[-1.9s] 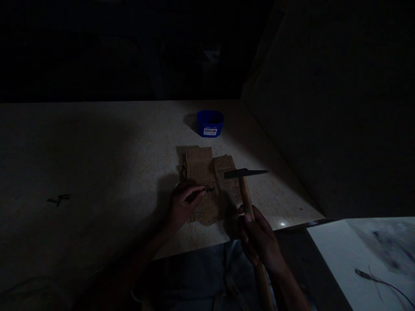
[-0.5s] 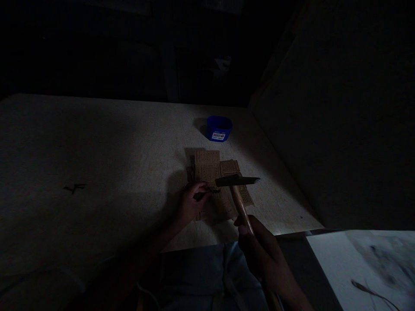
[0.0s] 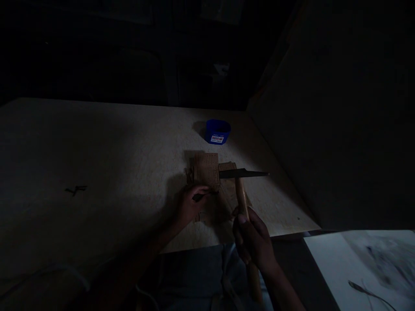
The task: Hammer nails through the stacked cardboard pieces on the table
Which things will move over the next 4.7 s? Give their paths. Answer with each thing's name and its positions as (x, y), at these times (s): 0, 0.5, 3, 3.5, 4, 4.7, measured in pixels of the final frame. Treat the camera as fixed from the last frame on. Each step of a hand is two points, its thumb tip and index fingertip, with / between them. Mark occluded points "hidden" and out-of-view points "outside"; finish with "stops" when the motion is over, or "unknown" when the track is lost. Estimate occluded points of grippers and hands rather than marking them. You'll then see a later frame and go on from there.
hammer with wooden handle: (244, 210) (232, 207) (241, 211) stops
small dark nail: (81, 189) (81, 189) (72, 197) (175, 186) (204, 189) (205, 190)
left hand: (207, 194)/(208, 189) (214, 194)/(216, 192) (78, 187)/(76, 185) (174, 182)/(169, 181) (204, 192)/(203, 190) (203, 191)/(206, 193)
right hand: (240, 215)/(234, 219) (230, 202)/(225, 209) (238, 207)/(238, 214) (236, 204)/(235, 211) (235, 203)/(234, 213) (235, 203)/(233, 209)

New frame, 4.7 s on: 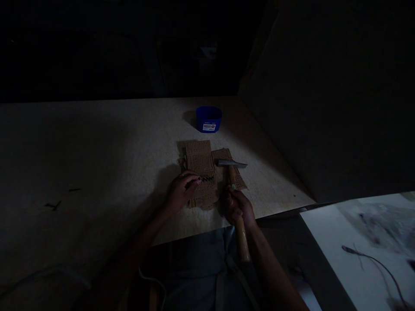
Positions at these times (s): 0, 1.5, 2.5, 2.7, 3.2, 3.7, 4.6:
hammer with wooden handle: (235, 195) (224, 205) (234, 205) (229, 201) (234, 200) (234, 201) (247, 184)
right hand: (230, 188)/(229, 194) (220, 207)/(221, 215) (229, 213)/(226, 217) (226, 204)/(221, 209) (228, 203)/(226, 209) (229, 205)/(225, 210) (242, 173)/(243, 181)

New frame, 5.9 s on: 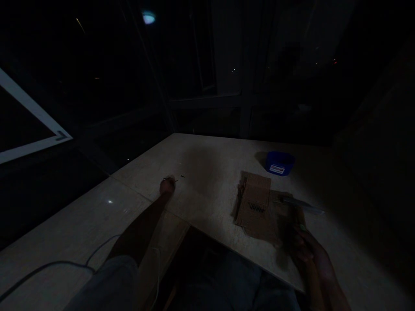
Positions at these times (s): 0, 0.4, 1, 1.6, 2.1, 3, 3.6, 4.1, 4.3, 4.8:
hammer with wooden handle: (303, 238) (304, 239) (304, 241) (305, 239) (304, 238) (301, 235) (293, 237) (271, 233) (263, 232) (268, 232)
small dark nail: (174, 181) (177, 181) (227, 188) (256, 199) (255, 198) (249, 194) (247, 194) stops
left hand: (178, 180)/(175, 178) (178, 179)/(177, 180) (221, 186)/(220, 184) (247, 202)/(250, 202) (249, 204)/(252, 203) (248, 206)/(249, 203) stops

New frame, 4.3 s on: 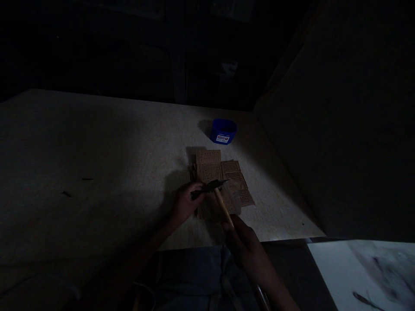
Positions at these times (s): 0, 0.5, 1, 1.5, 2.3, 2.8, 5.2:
hammer with wooden handle: (230, 220) (234, 219) (233, 214) (233, 214) (237, 217) (239, 216) hidden
small dark nail: (66, 194) (66, 194) (66, 194) (66, 194) (66, 194) (66, 194) (160, 185)
left hand: (203, 193)/(204, 186) (204, 193)/(204, 188) (212, 191)/(214, 189) (209, 191)/(212, 190) (207, 191)/(208, 192) (206, 192)/(207, 192) (157, 181)/(155, 177)
right hand: (226, 227)/(221, 229) (233, 227)/(227, 231) (232, 206)/(227, 213) (232, 206)/(227, 213) (234, 227)/(226, 223) (235, 220)/(232, 231) unknown

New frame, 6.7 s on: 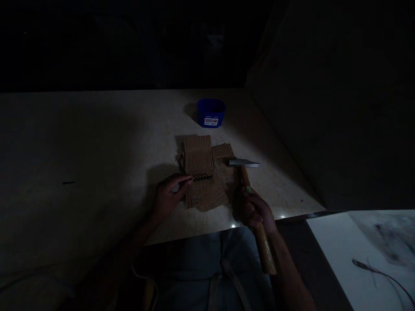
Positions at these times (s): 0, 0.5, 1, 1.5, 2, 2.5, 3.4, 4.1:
hammer with wooden handle: (251, 199) (250, 199) (255, 205) (229, 207) (223, 205) (219, 209) (213, 212) (233, 209)
right hand: (244, 192)/(244, 192) (244, 193)/(243, 191) (250, 206)/(244, 207) (225, 223)/(218, 221) (218, 214)/(215, 219) (212, 219)/(208, 219) (207, 217)/(206, 220) (230, 208)/(225, 212)

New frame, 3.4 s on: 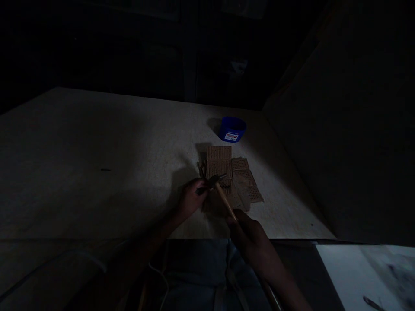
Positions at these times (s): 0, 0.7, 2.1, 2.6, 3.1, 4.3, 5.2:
hammer with wooden handle: (232, 216) (250, 217) (263, 217) (264, 219) hidden (261, 215) (260, 210)
stack of brown cardboard pieces: (219, 178) (219, 178) (219, 178) (219, 178) (219, 178) (219, 178) (227, 180)
small dark nail: (105, 169) (105, 169) (105, 169) (101, 170) (108, 170) (212, 184) (220, 183)
left hand: (209, 188)/(209, 185) (213, 190)/(214, 183) (185, 181)/(190, 174) (109, 174)/(109, 165) (109, 171)/(113, 174) (210, 185)/(212, 185) (216, 185)/(219, 184)
right hand: (228, 219)/(224, 223) (249, 215)/(241, 219) (261, 207)/(256, 219) (260, 211)/(259, 224) unknown

